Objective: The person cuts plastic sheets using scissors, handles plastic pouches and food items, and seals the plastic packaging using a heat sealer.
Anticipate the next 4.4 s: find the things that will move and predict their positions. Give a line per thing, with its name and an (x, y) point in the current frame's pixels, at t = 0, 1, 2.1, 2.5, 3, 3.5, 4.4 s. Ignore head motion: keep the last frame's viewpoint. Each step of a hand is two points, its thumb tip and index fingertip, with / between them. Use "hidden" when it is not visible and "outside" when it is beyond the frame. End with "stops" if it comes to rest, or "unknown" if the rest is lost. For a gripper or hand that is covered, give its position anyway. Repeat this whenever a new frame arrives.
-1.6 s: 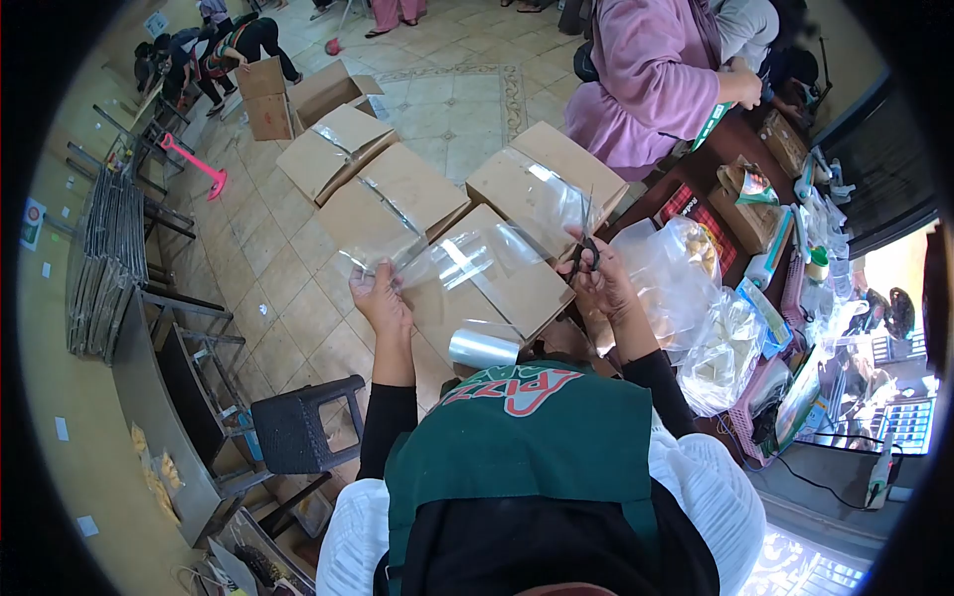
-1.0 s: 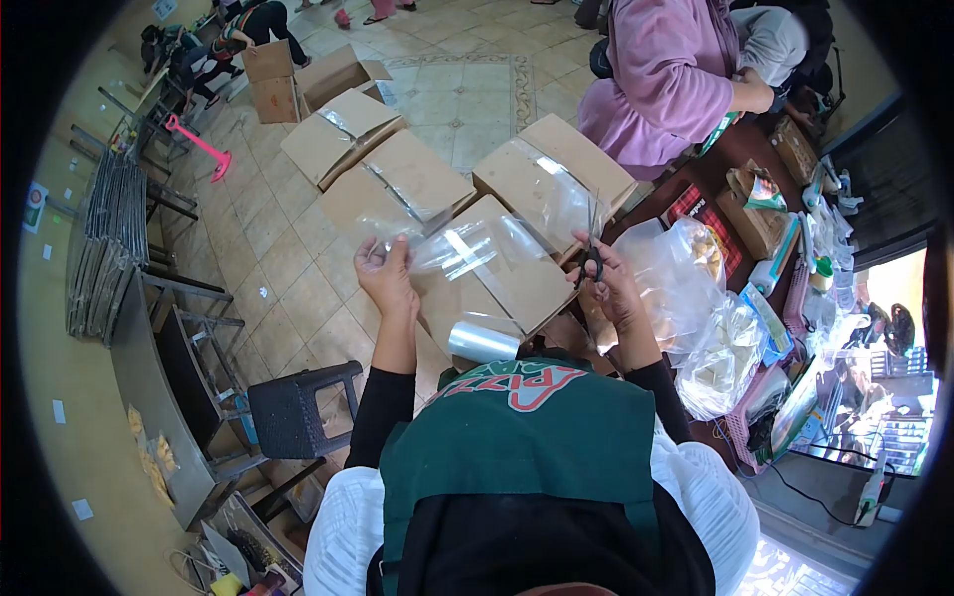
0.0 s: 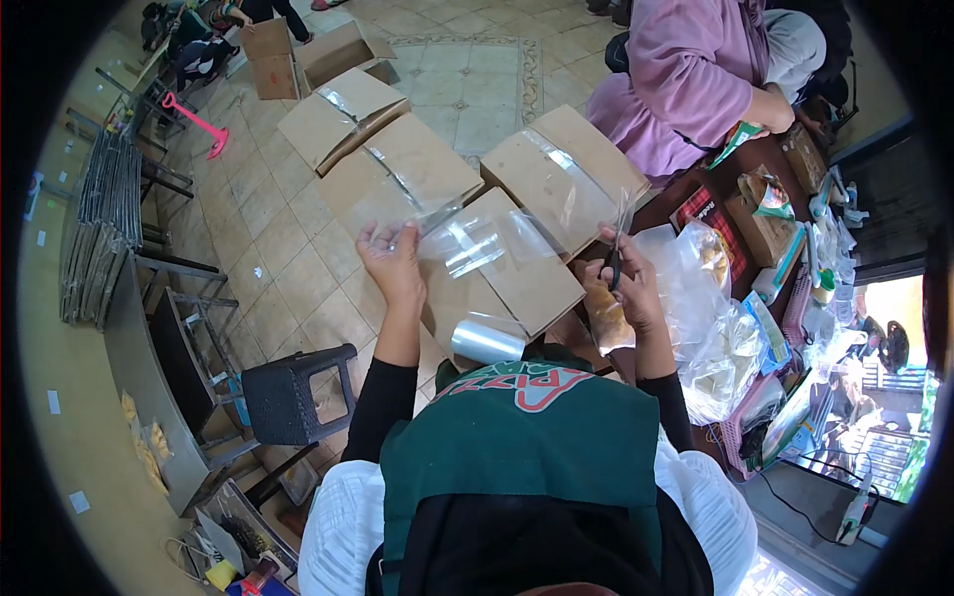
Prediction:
black-handled scissors: (616, 247) (560, 264) (493, 294) (496, 297) (495, 295) (495, 296) (541, 276)
clear plastic sheet: (391, 223) (440, 242) (439, 242) (440, 250) (430, 239) (438, 241) (429, 246)
clear plastic sheet: (581, 209) (532, 229) (524, 225) stops
left hand: (411, 224)/(375, 221) (427, 247)/(422, 232) (436, 245)/(420, 238) (438, 243)/(410, 240) (445, 241)/(395, 232) (447, 242)/(400, 231) (433, 242)/(395, 237)
right hand: (603, 273)/(606, 231) (557, 296)/(563, 250) (515, 330)/(503, 291) (524, 333)/(505, 291) (523, 330)/(505, 291) (523, 329)/(505, 291) (552, 303)/(542, 258)

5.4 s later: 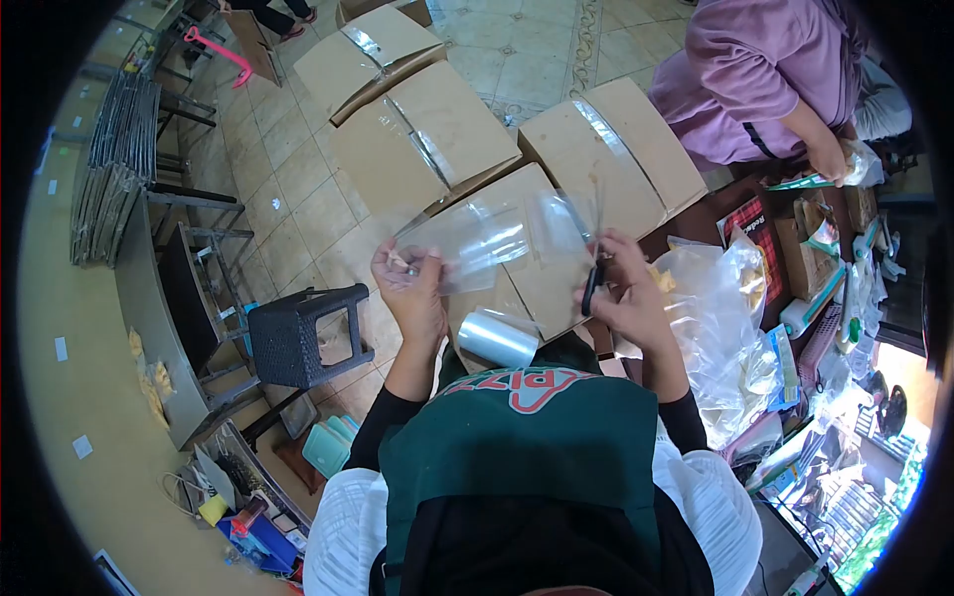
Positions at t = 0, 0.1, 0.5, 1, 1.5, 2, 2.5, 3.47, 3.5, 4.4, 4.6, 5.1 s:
black-handled scissors: (598, 256) (563, 287) (567, 291) (623, 257) (611, 251) (536, 329) (574, 288) (582, 292) (582, 292) (591, 297) (591, 305) (604, 326)
clear plastic sheet: (432, 253) (439, 262) (444, 265) (402, 252) (439, 249) (494, 257) (510, 283) (513, 287) (513, 287) (522, 285) (525, 289) (545, 303)
left hand: (436, 251)/(393, 239) (448, 255)/(405, 239) (415, 258)/(408, 246) (407, 263)/(381, 250) (442, 260)/(404, 245) (497, 284)/(458, 242) (462, 268)/(496, 265) (482, 287)/(477, 263) (484, 288)/(481, 264) (493, 295)/(490, 263) (496, 305)/(495, 276) (508, 332)/(513, 318)
right hand: (581, 297)/(593, 247) (553, 328)/(555, 266) (557, 331)/(556, 273) (604, 290)/(615, 248) (599, 283)/(617, 239) (539, 371)/(520, 288) (592, 345)/(541, 275) (605, 348)/(550, 285) (605, 349)/(550, 285) (613, 352)/(559, 289) (610, 361)/(562, 302) (617, 374)/(578, 322)

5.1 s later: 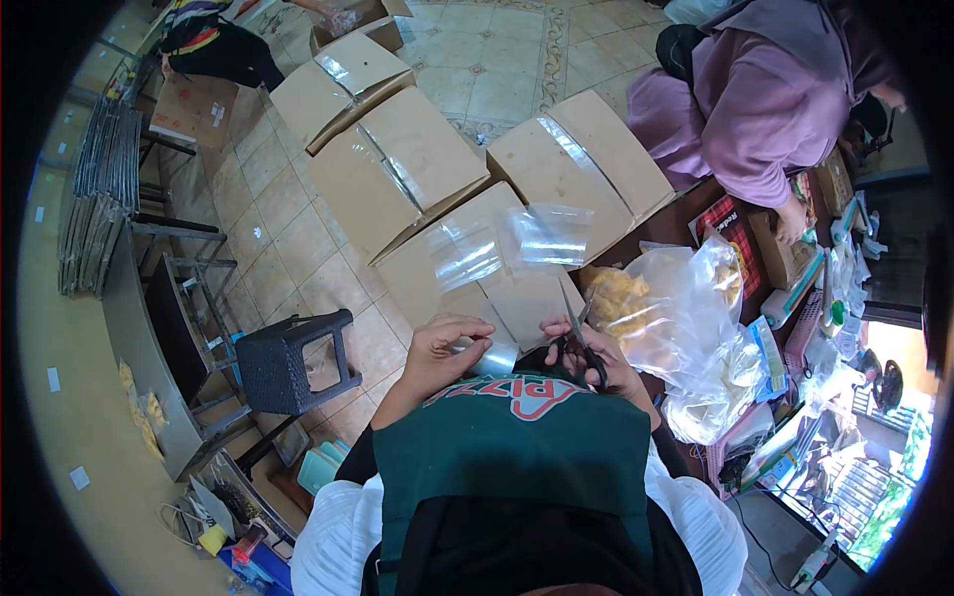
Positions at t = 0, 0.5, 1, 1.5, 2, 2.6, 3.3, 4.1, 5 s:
black-handled scissors: (577, 334) (699, 266) (610, 237) (611, 242) (591, 262) (509, 345) (538, 306) (569, 350) (550, 347)
clear plastic sheet: (522, 316) (672, 211) (575, 187) (578, 203) stops
left hand: (485, 346)/(488, 332) (474, 344)/(460, 333) (460, 348)/(459, 340) (459, 351)/(470, 326) (469, 333)/(469, 305) (462, 355)/(468, 303) (481, 337)/(496, 303) (476, 343)/(493, 278) (479, 343)/(491, 276)
right hand: (592, 378)/(552, 332) (707, 318)/(669, 241) (623, 250)/(593, 223) (610, 253)/(590, 232) (556, 298)/(590, 251) (516, 378)/(514, 331) (538, 341)/(527, 301) (593, 370)/(569, 347) (575, 364)/(548, 347)

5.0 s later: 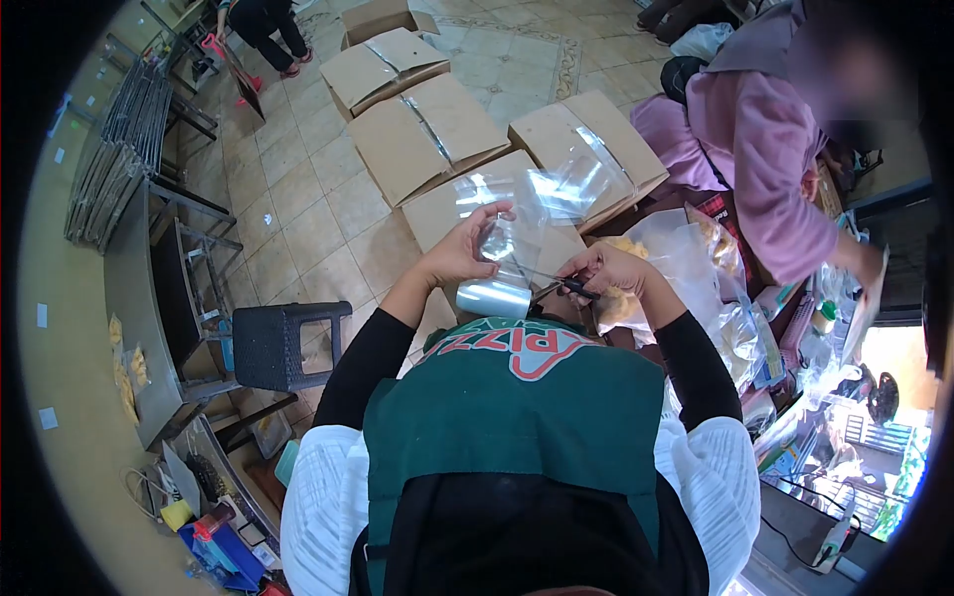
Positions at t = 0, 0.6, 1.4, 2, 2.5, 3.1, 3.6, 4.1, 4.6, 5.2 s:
black-handled scissors: (562, 280) (561, 276) (562, 275) (551, 271) (550, 271) (542, 270) (536, 270) (534, 268) stops
left hand: (496, 270)/(512, 208) (498, 269)/(513, 204) (496, 267)/(509, 203) (498, 269)/(512, 202) (499, 268)/(513, 203) (497, 271)/(517, 205) (500, 272)/(517, 204) (501, 271)/(518, 203) (498, 264)/(510, 224) (491, 261)/(507, 228)
right hand: (586, 295)/(559, 282) (581, 290)/(557, 277) (580, 289)/(557, 275) (572, 286)/(550, 274) (575, 286)/(552, 274) (567, 288)/(544, 274) (563, 286)/(538, 275) stops

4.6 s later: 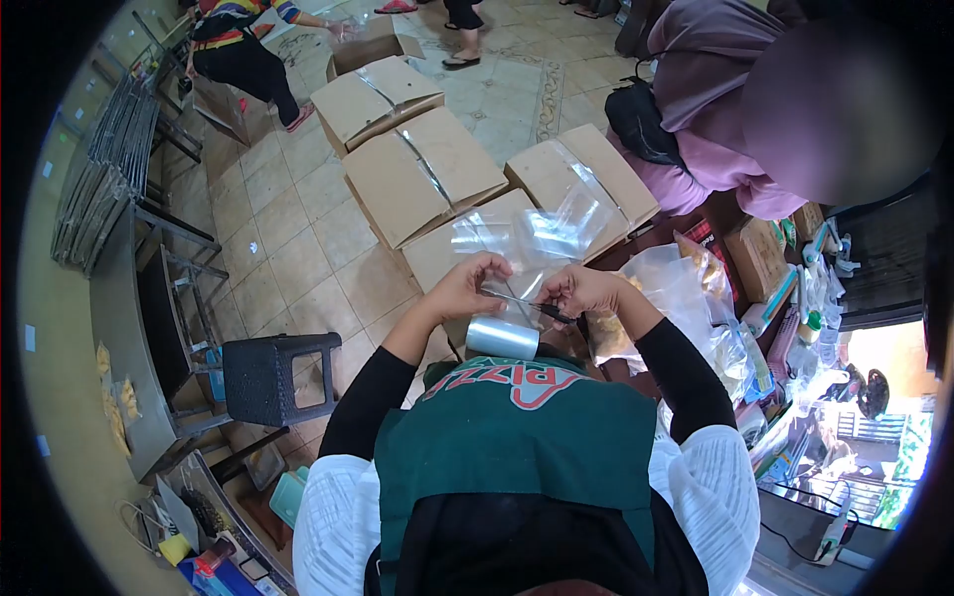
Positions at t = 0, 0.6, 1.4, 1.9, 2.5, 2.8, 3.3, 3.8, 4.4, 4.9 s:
black-handled scissors: (534, 305) (534, 306) (528, 307) (528, 306) (530, 310) (528, 310) (530, 307) (527, 309) (529, 309) (674, 231)
small clear plastic offcut: hidden hidden hidden hidden hidden hidden hidden hidden (505, 280) (462, 226)
left hand: (502, 308)/(512, 268) (495, 305)/(510, 272) (502, 309)/(513, 273) (502, 310)/(513, 274) (504, 312)/(515, 275) (504, 311)/(516, 275) (502, 308)/(512, 276) (504, 308)/(514, 281) (502, 308)/(514, 271) (472, 231)/(467, 220)
right hand: (563, 323)/(539, 310) (562, 325)/(538, 312) (553, 326)/(530, 311) (552, 324)/(529, 313) (550, 327)/(528, 314) (550, 325)/(528, 315) (553, 325)/(532, 313) (552, 328)/(529, 315) (554, 329)/(529, 317) (671, 255)/(662, 221)

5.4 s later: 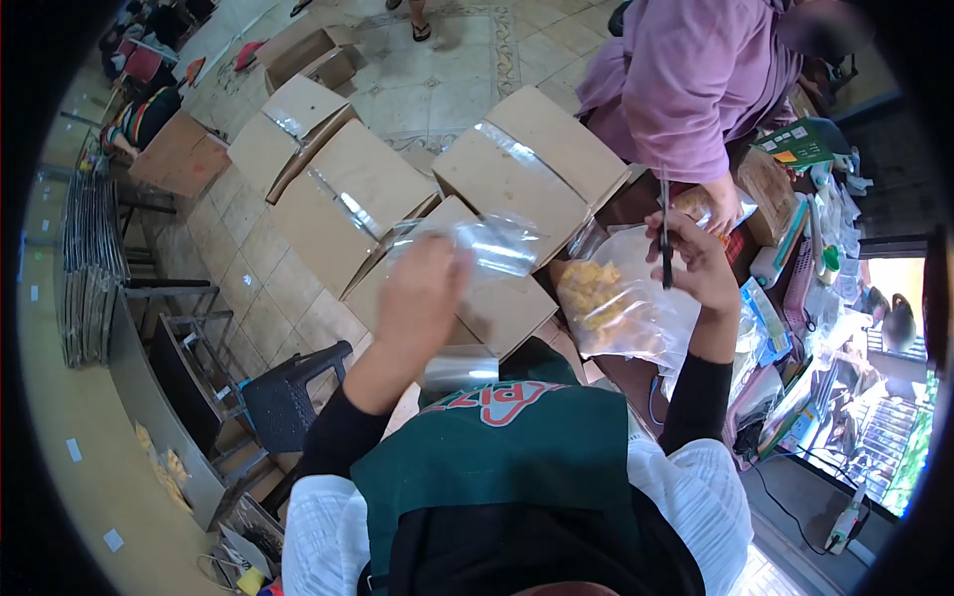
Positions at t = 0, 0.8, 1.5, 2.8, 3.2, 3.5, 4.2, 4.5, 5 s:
black-handled scissors: (665, 238) (697, 345) (642, 337) (455, 307) (450, 267) (462, 234) (586, 323) (562, 327) (533, 333)
roll of clear plastic: (461, 370) (461, 370) (461, 370) (464, 388) (460, 390) (461, 396) (458, 393) stops
left hand: (468, 260)/(453, 252) (617, 237)/(621, 225) (618, 195)/(620, 169) (452, 388)/(433, 346) (452, 375)/(457, 359) (460, 360)/(469, 340) (432, 278)/(473, 279) (400, 257)/(475, 271) (396, 253)/(474, 268)
right hand: (654, 277)/(651, 220) (665, 410)/(670, 348) (619, 404)/(617, 339) (480, 341)/(459, 308) (470, 310)/(455, 273) (475, 283)/(461, 242) (611, 349)/(591, 320) (589, 349)/(562, 329) (554, 353)/(533, 336)

